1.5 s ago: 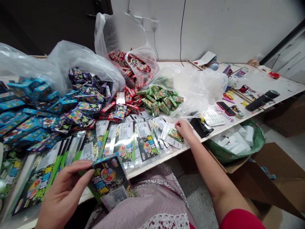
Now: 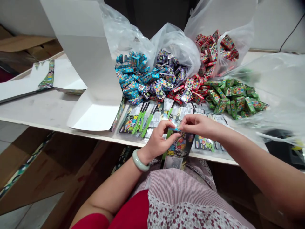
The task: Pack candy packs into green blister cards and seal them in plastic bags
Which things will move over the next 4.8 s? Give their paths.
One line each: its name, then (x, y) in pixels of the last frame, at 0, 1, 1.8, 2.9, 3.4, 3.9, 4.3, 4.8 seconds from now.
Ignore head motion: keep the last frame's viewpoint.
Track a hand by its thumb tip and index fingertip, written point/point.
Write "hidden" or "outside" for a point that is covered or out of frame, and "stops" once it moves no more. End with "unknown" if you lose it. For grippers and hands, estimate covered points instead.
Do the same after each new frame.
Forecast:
green and black blister card filled with candy packs: (178, 149) (161, 121) (174, 146) (179, 153) (181, 152) stops
left hand: (179, 135)/(176, 129) (143, 120)/(143, 119) (163, 138)/(160, 127) (167, 138)/(167, 130) (177, 142)/(180, 132) (181, 142)/(181, 132) (184, 144)/(185, 132) (185, 145)/(186, 134)
right hand: (179, 130)/(183, 131) (172, 141)/(185, 117) (189, 141)/(193, 131) (186, 144)/(183, 140) (184, 139)/(182, 134) (192, 141)/(187, 135) (190, 138)/(189, 136) (191, 142)/(186, 138)

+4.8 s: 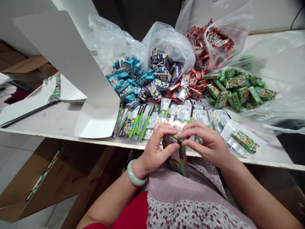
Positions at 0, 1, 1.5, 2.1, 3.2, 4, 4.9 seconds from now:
green and black blister card filled with candy packs: (175, 155) (176, 156) (178, 154) (180, 146) (191, 145) (195, 145) hidden
left hand: (179, 147)/(178, 135) (183, 159)/(179, 139) (179, 156)/(175, 142) (183, 156)/(181, 142) (185, 148)/(199, 141) (180, 143)/(200, 137) unknown
right hand: (184, 143)/(177, 139) (189, 153)/(189, 147) (197, 154)/(194, 147) (201, 146)/(200, 144) (201, 147)/(202, 139) (302, 148)/(303, 136) outside

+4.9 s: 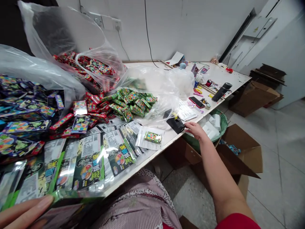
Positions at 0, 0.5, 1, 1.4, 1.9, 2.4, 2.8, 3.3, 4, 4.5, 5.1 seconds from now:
right hand: (184, 123)/(183, 124) (184, 127)/(183, 127) (178, 135)/(179, 136) (58, 216)/(80, 206) (22, 226)/(66, 203) outside/(67, 202) outside/(69, 204) outside/(71, 202) (48, 224)/(72, 196) (58, 208)/(62, 194) outside

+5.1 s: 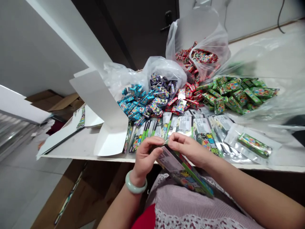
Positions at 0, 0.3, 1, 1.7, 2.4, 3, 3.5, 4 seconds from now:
green and black blister card filled with candy packs: (183, 170) (178, 174) (141, 146) (127, 145) (112, 133) (119, 134) (117, 130) (117, 130)
green and black blister card: (184, 126) (184, 126) (184, 126) (184, 126) (184, 126) (184, 126) (184, 126) (182, 134)
left hand: (162, 149)/(162, 144) (162, 154)/(164, 148) (117, 137)/(117, 136) (107, 147)/(115, 143) (94, 137)/(96, 136) (113, 137)/(111, 134) (122, 139)/(121, 138) (177, 151)/(175, 137)
right hand: (168, 144)/(172, 148) (172, 153)/(172, 153) (166, 136)/(157, 147) (156, 139)/(140, 141) (152, 158)/(146, 160) (156, 162)/(151, 164) (162, 166)/(157, 168) (183, 133)/(181, 117)

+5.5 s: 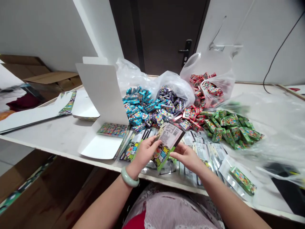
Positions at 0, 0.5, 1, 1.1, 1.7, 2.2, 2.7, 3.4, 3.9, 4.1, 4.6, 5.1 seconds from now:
green and black blister card: (165, 145) (168, 154) (176, 175) (177, 185) (185, 207) (177, 205) (170, 195) (177, 185) (172, 174) (171, 172) (175, 176) (179, 180)
right hand: (171, 152)/(171, 142) (173, 172)/(173, 167) (190, 168)/(195, 147) (191, 172)/(194, 150) (204, 181)/(204, 178) (187, 174)/(188, 174) (180, 174)/(178, 173) (195, 166)/(192, 158) (244, 160)/(240, 159) (240, 159)/(238, 158) (243, 159)/(243, 162) (180, 150)/(185, 155)

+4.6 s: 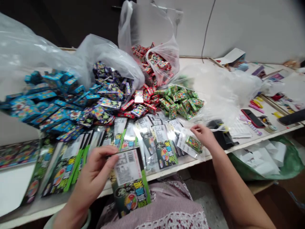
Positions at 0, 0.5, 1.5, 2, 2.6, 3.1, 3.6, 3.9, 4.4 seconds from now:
green and black blister card: (130, 181) (120, 198) (127, 192) (100, 150) (100, 157) (113, 151) (109, 153) (111, 162) (111, 159)
green candy pack: hidden hidden hidden (177, 105) (152, 125) (149, 136) (134, 138) (137, 151) (126, 148)
left hand: (113, 157)/(113, 154) (113, 167)/(115, 165) (114, 162)/(118, 156) (68, 153)/(65, 150) (72, 170)/(60, 160) (110, 167)/(109, 140) (107, 169)/(101, 139) (109, 178)/(104, 146) (110, 173)/(103, 147)
right hand: (191, 130)/(192, 131) (115, 160)/(125, 162) unknown

